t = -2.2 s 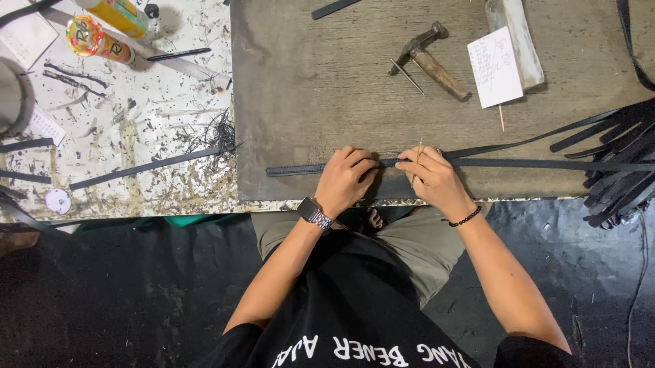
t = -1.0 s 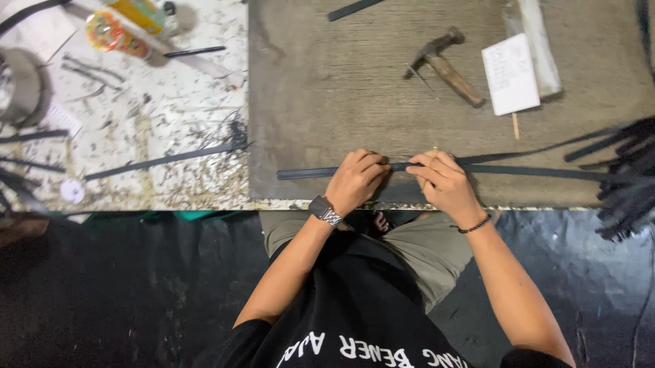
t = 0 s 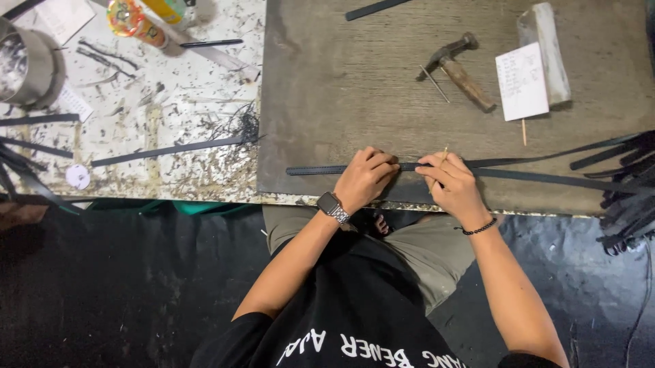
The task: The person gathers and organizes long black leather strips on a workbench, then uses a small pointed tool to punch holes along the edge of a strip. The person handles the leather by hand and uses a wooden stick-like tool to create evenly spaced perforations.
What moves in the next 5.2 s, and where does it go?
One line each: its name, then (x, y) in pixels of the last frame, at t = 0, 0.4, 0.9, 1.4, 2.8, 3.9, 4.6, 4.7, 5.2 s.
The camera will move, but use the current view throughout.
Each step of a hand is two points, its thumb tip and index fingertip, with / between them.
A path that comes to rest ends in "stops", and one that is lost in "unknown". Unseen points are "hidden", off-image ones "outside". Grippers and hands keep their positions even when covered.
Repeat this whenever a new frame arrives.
long black perforated leather strip: (483, 172) (502, 173) (481, 172) (478, 170) (504, 170) (540, 169) (503, 167) (502, 168) (498, 167)
thin wooden stick tool: (442, 162) (484, 167) (431, 164) (424, 165) (471, 161) (509, 154) (457, 169) (455, 169) (448, 169)
left hand: (393, 172)/(395, 170) (393, 172)/(394, 170) (392, 173)/(394, 171) (393, 173)/(392, 171) (395, 171)/(393, 172) (422, 171)/(421, 170) (419, 171)/(420, 169) stops
right hand: (426, 168)/(418, 173) (460, 160)/(441, 148) (413, 161)/(413, 159) (409, 161)/(411, 158) (444, 170)/(443, 170) (481, 159)/(482, 143) (444, 161)/(445, 170) (443, 161)/(445, 168) (434, 161)/(436, 169)

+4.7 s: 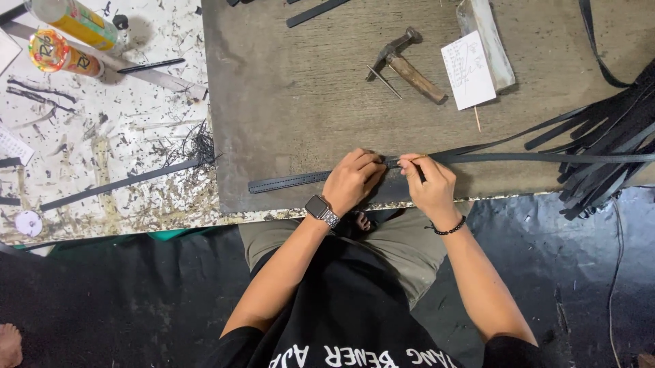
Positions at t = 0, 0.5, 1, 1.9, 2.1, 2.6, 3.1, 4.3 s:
long black perforated leather strip: (458, 158) (454, 159) (460, 158) (461, 158) (461, 158) (473, 157) (461, 171) (474, 156)
thin wooden stick tool: (414, 166) (407, 167) (431, 156) (423, 163) (422, 163) (436, 154) (419, 181) (438, 173)
left hand: (382, 171)/(382, 169) (379, 172)/(381, 170) (380, 171)/(381, 171) (380, 171)/(392, 167) (380, 171)/(391, 167) (379, 172)/(390, 168) (375, 192)/(382, 185) (343, 189)/(344, 185)
right hand: (401, 159)/(405, 166) (392, 160)/(396, 168) (424, 156)/(421, 157) (412, 160)/(411, 163) (406, 159)/(408, 165) (440, 154)/(428, 162) (407, 181)/(409, 174) (430, 175)/(435, 173)

